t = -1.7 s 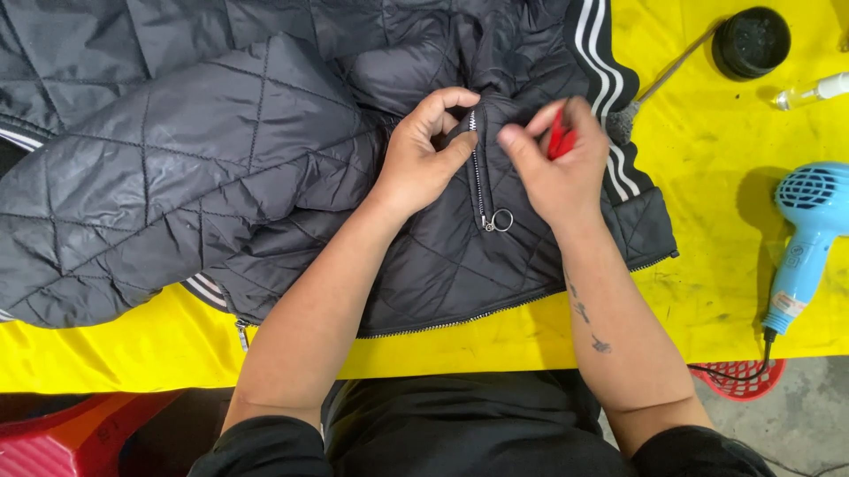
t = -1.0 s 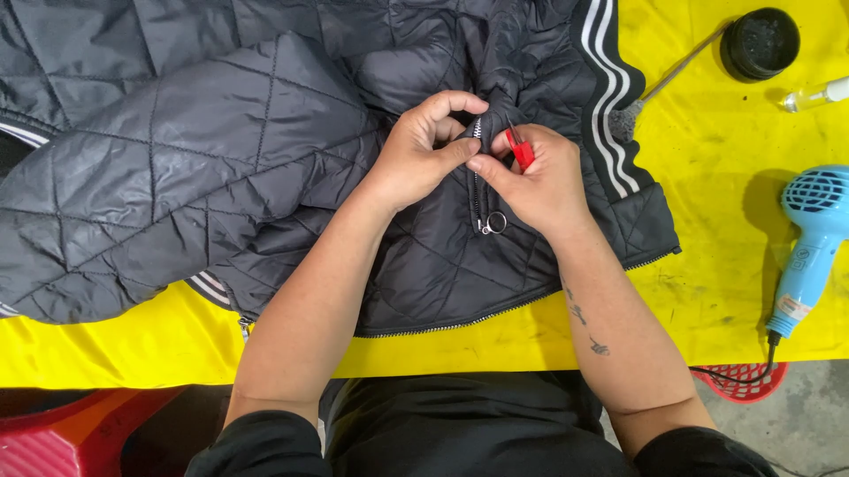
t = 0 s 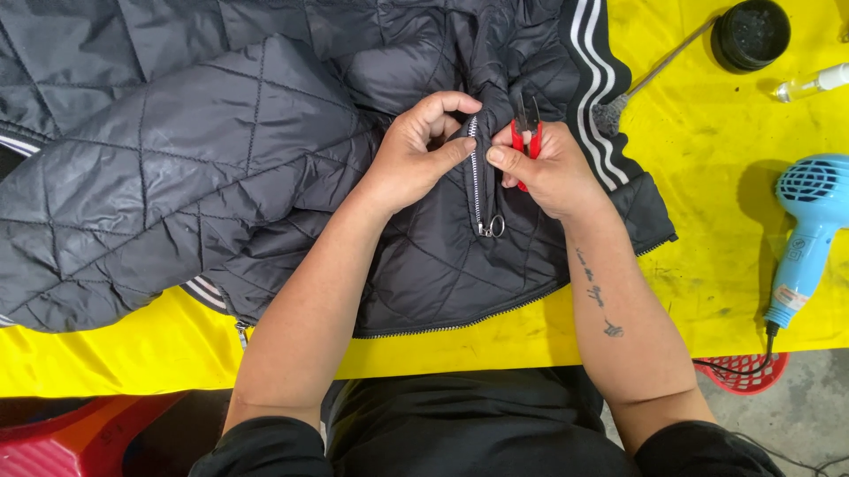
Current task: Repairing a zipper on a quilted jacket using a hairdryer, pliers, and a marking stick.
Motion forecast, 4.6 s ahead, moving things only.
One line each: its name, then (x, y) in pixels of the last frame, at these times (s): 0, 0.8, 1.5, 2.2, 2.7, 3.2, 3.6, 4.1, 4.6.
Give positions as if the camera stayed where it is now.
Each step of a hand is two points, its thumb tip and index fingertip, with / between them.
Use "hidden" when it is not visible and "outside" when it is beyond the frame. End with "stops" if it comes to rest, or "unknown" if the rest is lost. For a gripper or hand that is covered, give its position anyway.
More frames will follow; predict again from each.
red thread snips: (527, 136) (531, 143) (543, 137) (537, 136) (539, 132) (534, 133) (539, 128) (533, 125) (513, 121)
left hand: (472, 142)/(480, 112) (489, 173)/(457, 175) (477, 180)/(475, 184) (501, 191)/(467, 191) (476, 198)/(473, 191) (493, 200)/(474, 192) (481, 192)/(475, 187) (485, 186)/(472, 192) (472, 161)/(465, 160)
right hand: (488, 150)/(492, 160) (490, 141)/(499, 150) (494, 145)/(503, 153) (493, 135)/(501, 139) (491, 133)/(501, 137) (493, 131)/(500, 137) (494, 131)/(501, 136) (497, 132)/(500, 145) (517, 129)/(504, 113)

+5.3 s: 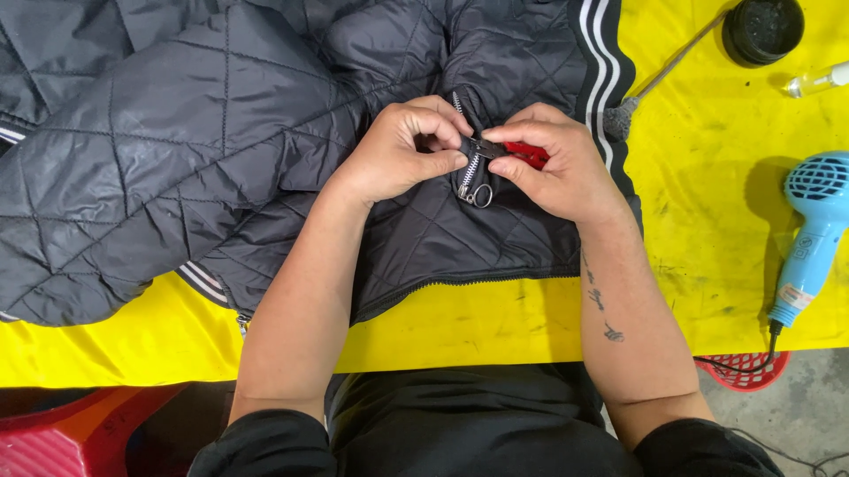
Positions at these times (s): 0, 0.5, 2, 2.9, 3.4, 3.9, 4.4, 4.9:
red thread snips: (515, 151) (514, 154) (517, 153) (536, 149) (535, 149) (536, 146) (535, 137) (544, 130)
left hand: (464, 164)/(461, 153) (464, 167)/(460, 157) (475, 147)/(465, 149) (476, 172)/(464, 175) (480, 157)/(466, 168) (479, 157)/(467, 165) (481, 161)/(465, 165) (472, 164)/(482, 164)
right hand: (489, 163)/(488, 135) (483, 167)/(484, 140) (471, 164)/(517, 172) (489, 161)/(512, 173) (488, 161)/(512, 178) (495, 149)/(502, 175) (484, 158)/(502, 149) (496, 137)/(508, 142)

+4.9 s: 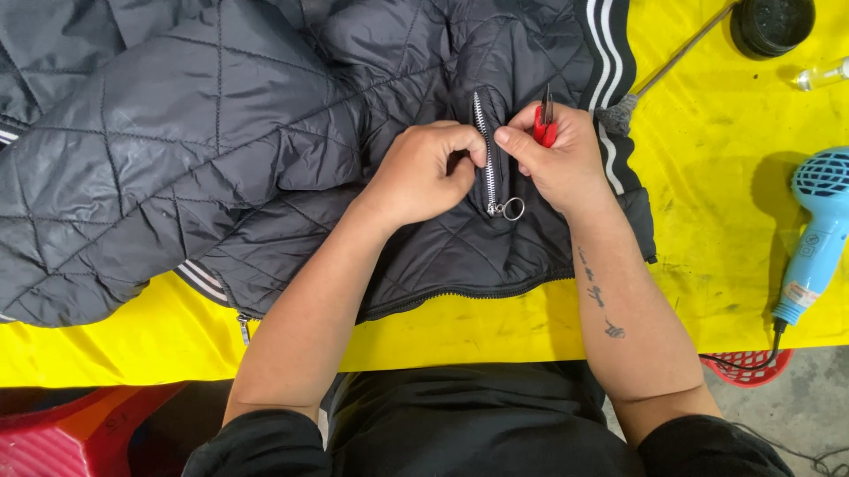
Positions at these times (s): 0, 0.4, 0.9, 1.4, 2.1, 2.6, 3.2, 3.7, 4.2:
red thread snips: (545, 125) (542, 124) (549, 120) (545, 151) (525, 154) (526, 157) (528, 135) (532, 148) (528, 141)
left hand: (472, 160)/(481, 160) (510, 191)/(475, 180) (516, 195)/(488, 183) (491, 169)/(480, 171) (478, 169)/(471, 166) (478, 172)/(470, 170) (469, 153)/(471, 145) (481, 134)/(466, 90) (478, 142)/(479, 90)
right hand: (496, 132)/(508, 137) (495, 131)/(506, 138) (500, 123)/(511, 131) (529, 122)/(522, 109) (501, 169)/(497, 139) (504, 166)/(500, 144) (480, 150)/(504, 142) (492, 167)/(502, 163) (487, 145)/(503, 155)

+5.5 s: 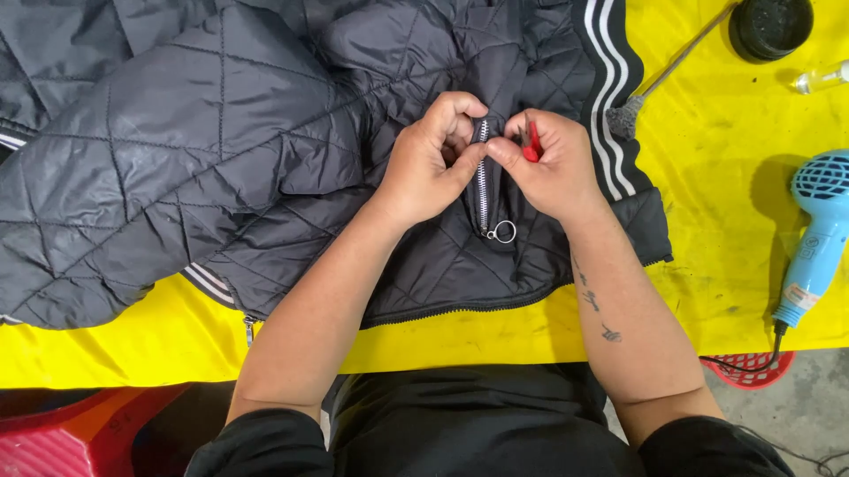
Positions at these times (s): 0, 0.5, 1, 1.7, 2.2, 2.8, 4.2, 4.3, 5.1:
dark quilted jacket: (328, 148) (328, 149) (329, 148) (328, 153) (350, 155) (349, 158) (351, 154) (350, 151) (358, 153)
red thread snips: (531, 142) (540, 135) (542, 133) (647, 93) (642, 93) (641, 94) (644, 95) (657, 94) (733, 106)
left hand: (480, 147)/(480, 115) (475, 134)/(483, 118) (491, 150)/(473, 120) (468, 159)/(440, 78) (520, 241)/(528, 190) (486, 241)/(488, 216) (482, 225)/(486, 229) (477, 225)/(482, 232) (560, 253)/(576, 224)
right hand: (488, 142)/(506, 148) (497, 132)/(509, 149) (498, 133)/(506, 144) (612, 78)/(606, 78) (606, 83)/(600, 85) (606, 86)/(601, 87) (612, 83)/(609, 81) (627, 77)/(625, 75) (749, 65)/(735, 75)

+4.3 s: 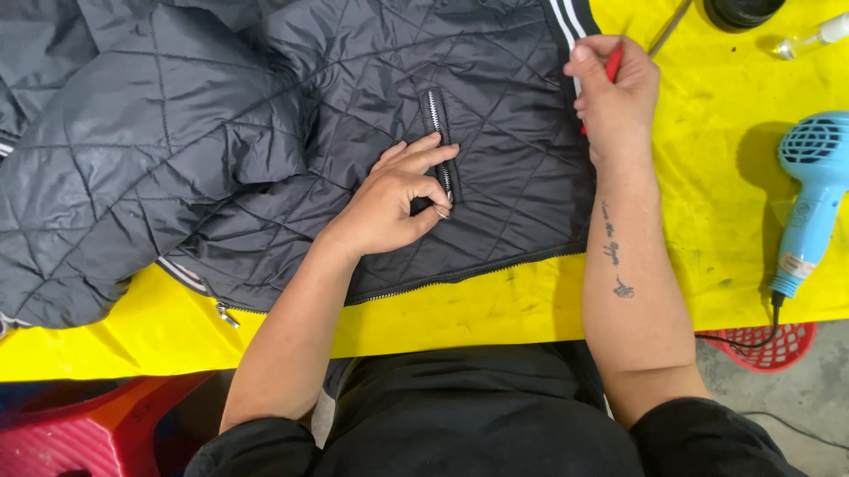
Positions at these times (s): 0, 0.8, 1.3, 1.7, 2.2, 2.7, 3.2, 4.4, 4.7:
dark quilted jacket: (309, 143) (320, 145) (296, 126) (291, 124) (287, 128) (279, 131) (255, 121) (311, 140) (314, 142)
red thread snips: (613, 65) (687, 69) (572, 90) (563, 89) (573, 85) (563, 96) (548, 109) (641, 88) (623, 89)
left hand: (440, 209)/(444, 215) (529, 233)/(545, 204) (436, 127)/(432, 116) (448, 143)/(463, 116) (433, 118)/(440, 116) (460, 144)/(470, 124) (451, 160)/(453, 148) (527, 331)/(545, 302) (527, 317)/(544, 293)
right hand: (580, 50)/(580, 48) (698, 25)/(687, 37) (533, 82)/(538, 63) (520, 82)/(525, 68) (532, 71)/(535, 67) (529, 80)/(532, 76) (520, 96)/(525, 91) (596, 89)/(610, 67) (589, 92)/(599, 73)

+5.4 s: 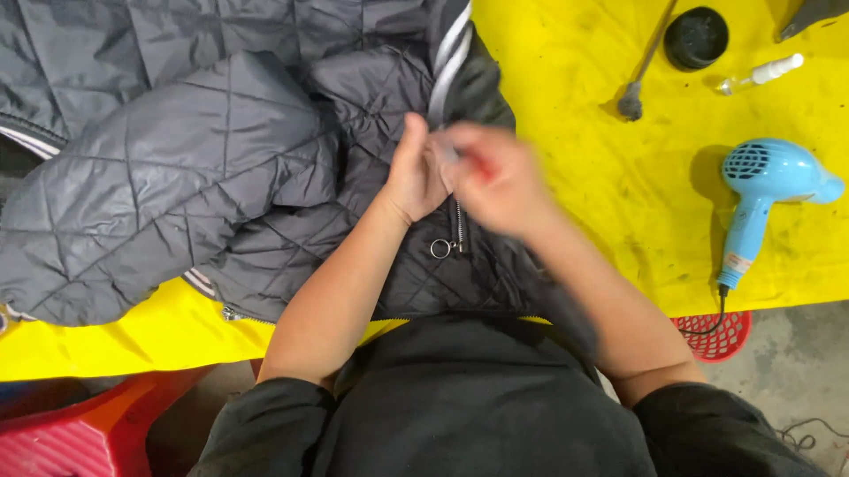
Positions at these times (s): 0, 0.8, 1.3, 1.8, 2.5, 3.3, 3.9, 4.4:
dark quilted jacket: (292, 152) (289, 154) (289, 156) (290, 155) (338, 156) (322, 136) stops
red thread snips: (478, 164) (465, 198) (453, 212) (600, 203) (630, 202) (673, 201) stops
marking stick with gray padded tip: (649, 54) (649, 54) (649, 54) (649, 54) (649, 54) (649, 54) (679, 105) (743, 17)
left hand: (414, 123)/(480, 118) (445, 125)/(439, 130) (418, 110)/(438, 115) (350, 102)/(411, 78) (497, 180)/(481, 121) (510, 187)/(508, 132) (535, 213)/(533, 165) (538, 213)/(534, 166)
right hand: (452, 171)/(450, 134) (451, 193)/(441, 187) (441, 199)/(431, 195) (587, 192)/(593, 184) (634, 173)/(663, 148) (598, 144)/(610, 124) (686, 82)/(700, 55) (742, 14)/(758, 17)

